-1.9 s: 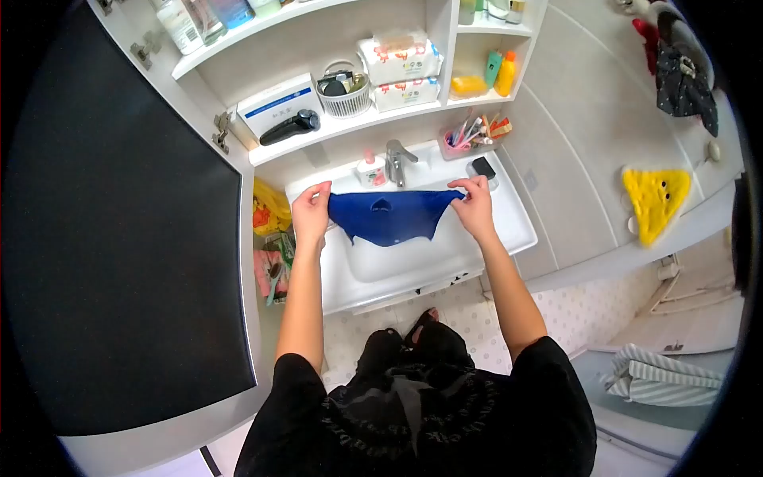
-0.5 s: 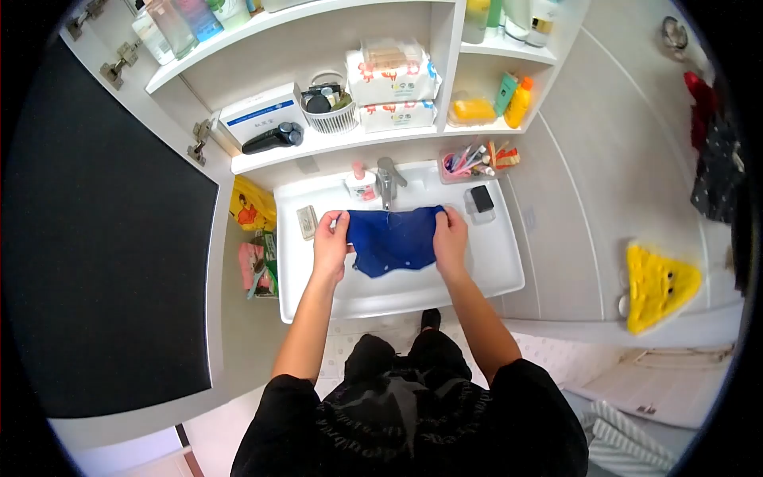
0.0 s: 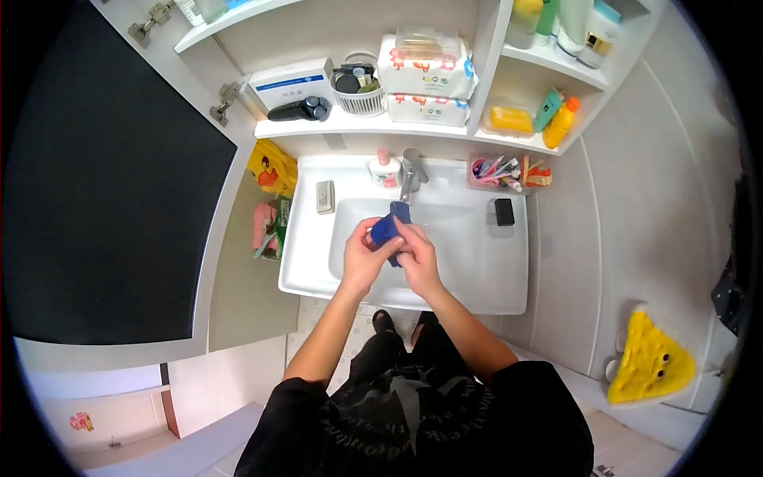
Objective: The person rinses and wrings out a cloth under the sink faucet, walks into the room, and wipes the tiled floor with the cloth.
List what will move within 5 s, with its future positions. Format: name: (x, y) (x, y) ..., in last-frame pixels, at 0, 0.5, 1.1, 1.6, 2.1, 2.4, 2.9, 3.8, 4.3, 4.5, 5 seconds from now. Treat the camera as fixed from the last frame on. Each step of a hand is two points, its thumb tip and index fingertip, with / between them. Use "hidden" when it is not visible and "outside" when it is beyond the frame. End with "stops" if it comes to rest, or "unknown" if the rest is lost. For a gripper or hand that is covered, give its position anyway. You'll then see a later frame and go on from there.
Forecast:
blue cloth: (389, 227) (373, 247) (375, 226) (383, 228) (391, 234) (389, 231) (378, 240) (391, 257) (406, 246) (411, 245) (402, 245)
left hand: (398, 237)/(389, 223) (362, 234)/(365, 225) (385, 241)/(376, 212) (376, 217)/(374, 200) (375, 247)/(371, 220) (398, 259)/(381, 204) (377, 246)/(399, 234) (403, 262)/(399, 264) (399, 255)/(401, 237) (404, 253)/(404, 239) (408, 241)/(411, 252)
right hand: (400, 250)/(394, 223) (400, 234)/(393, 205) (393, 225)/(384, 225) (379, 253)/(393, 225) (391, 235)/(395, 212) (388, 231)/(393, 207) (430, 212)/(425, 200) (407, 249)/(406, 242) (419, 249)/(418, 246) (423, 249)/(418, 243) (417, 237)/(409, 214)

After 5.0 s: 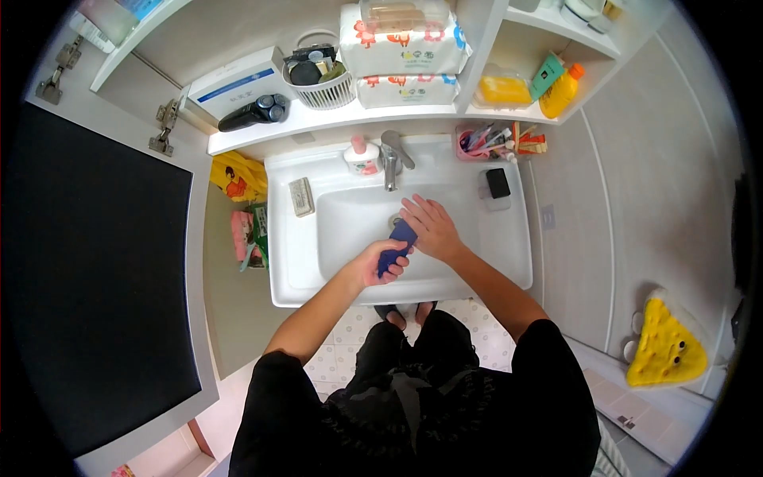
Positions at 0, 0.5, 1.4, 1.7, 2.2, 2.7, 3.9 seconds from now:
blue cloth: (397, 246) (390, 245) (398, 233) (402, 230) (401, 251) (394, 241) (392, 235)
left hand: (404, 241)/(408, 251) (386, 214)/(395, 251) (411, 236)/(396, 225) (406, 249)/(396, 231) (389, 231)/(417, 256) (410, 246)/(389, 259) (395, 236)/(385, 233)
right hand: (412, 233)/(400, 211) (409, 238)/(409, 234) (408, 246)/(414, 239) (412, 236)/(411, 210) (409, 240)/(408, 214) (406, 241)/(406, 236) (402, 242)/(401, 212)

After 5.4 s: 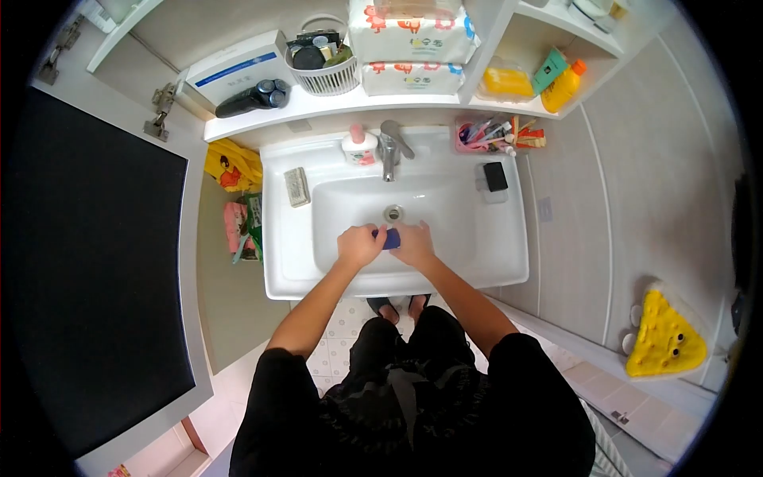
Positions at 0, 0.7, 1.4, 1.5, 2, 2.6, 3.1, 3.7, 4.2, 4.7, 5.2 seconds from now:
blue cloth: (390, 238) (348, 253) (375, 252) (378, 253) (383, 252) (361, 260) (376, 243) (381, 226) (364, 243) (364, 242) (384, 250)
left hand: (383, 227)/(374, 237) (332, 245)/(350, 251) (366, 241)/(377, 252) (370, 241)/(379, 252) (375, 240)/(384, 252) (350, 250)/(363, 259) (364, 233)/(380, 242) (390, 225)/(385, 239) (355, 230)/(367, 240) (351, 233)/(373, 242) (383, 232)/(385, 257)
right hand: (385, 248)/(391, 231) (402, 162)/(416, 135) (392, 140)/(393, 128) (392, 141)/(392, 129) (394, 139)/(393, 129) (403, 208)/(380, 211) (401, 204)/(389, 211) (382, 206)/(378, 214) (413, 183)/(416, 162) (405, 207)/(398, 173) (386, 245)/(389, 235)

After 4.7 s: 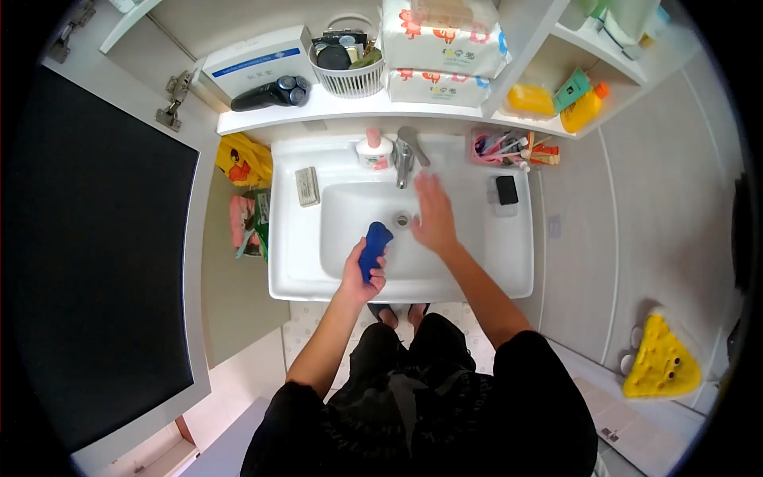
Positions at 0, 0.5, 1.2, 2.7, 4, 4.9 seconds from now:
blue cloth: (374, 248) (393, 257) (391, 240) (303, 368) (224, 456) (170, 434)
left hand: (362, 238)/(383, 249) (394, 240)/(393, 265) (400, 243)/(382, 250) (284, 396)/(274, 387) (228, 473)/(224, 469) (169, 438)/(172, 434)
right hand: (418, 216)/(414, 181) (395, 252)/(399, 242) (396, 248)/(396, 228) (314, 355)/(313, 349) (220, 436)/(214, 436) (164, 429)/(160, 427)

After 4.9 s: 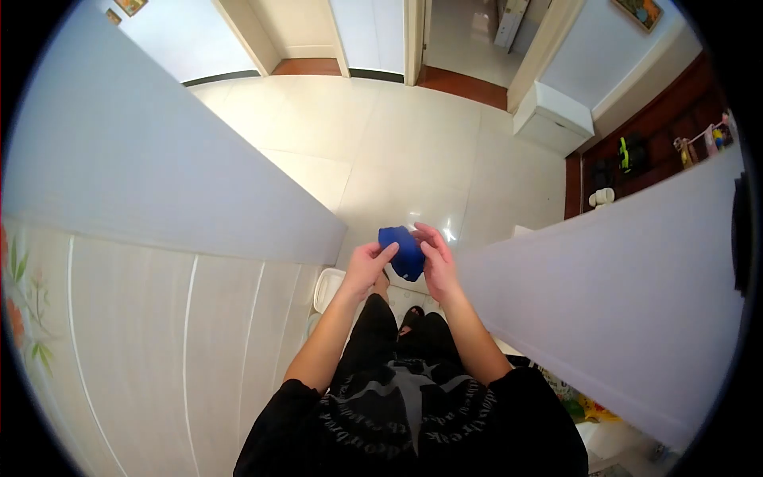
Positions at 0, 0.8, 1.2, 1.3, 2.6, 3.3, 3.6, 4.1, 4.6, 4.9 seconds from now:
blue cloth: (403, 252) (363, 109) (373, 67) (374, 64) (250, 57) (215, 66) (206, 65) (186, 83) (159, 111) (155, 119)
left hand: (394, 243)/(398, 248) (353, 120)/(362, 107) (364, 66)/(366, 70) (364, 60)/(366, 66) (253, 56)/(260, 57) (204, 68)/(213, 69) (184, 95)/(191, 91) (176, 105)/(173, 113) (158, 129)/(150, 132) (146, 143)/(143, 141)
right hand: (419, 247)/(417, 225) (373, 106)/(369, 103) (379, 65)/(377, 63) (381, 62)/(378, 62) (261, 55)/(253, 54) (223, 58)/(225, 57) (211, 43)/(213, 43) (189, 61)/(190, 61) (168, 90)/(167, 92) (167, 98)/(163, 99)

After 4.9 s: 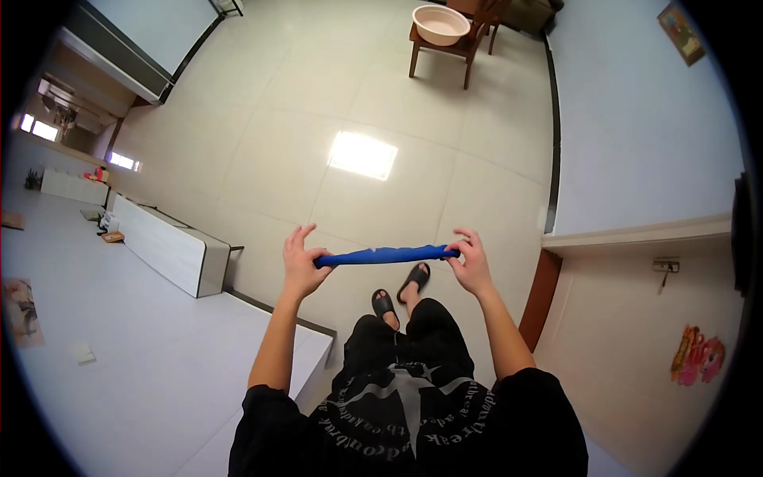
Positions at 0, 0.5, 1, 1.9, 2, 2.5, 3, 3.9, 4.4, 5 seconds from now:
blue cloth: (387, 255) (403, 197) (385, 157) (370, 162) (368, 162) (371, 143) (387, 121) (374, 154) (432, 135) (439, 165)
left hand: (323, 257)/(326, 248) (358, 195)/(363, 191) (368, 165)/(380, 164) (346, 149)/(343, 144) (346, 143)/(342, 138) (332, 130)/(331, 123) (286, 99)/(302, 102) (332, 127)/(335, 128) (403, 165)/(408, 163) (412, 154)/(420, 165)
right hand: (451, 255)/(451, 246) (442, 180)/(445, 180) (391, 178)/(389, 159) (409, 142)/(406, 140) (407, 143)/(407, 141) (423, 140)/(423, 137) (499, 130)/(498, 130) (395, 131)/(379, 137) (462, 142)/(444, 124) (470, 151)/(452, 140)

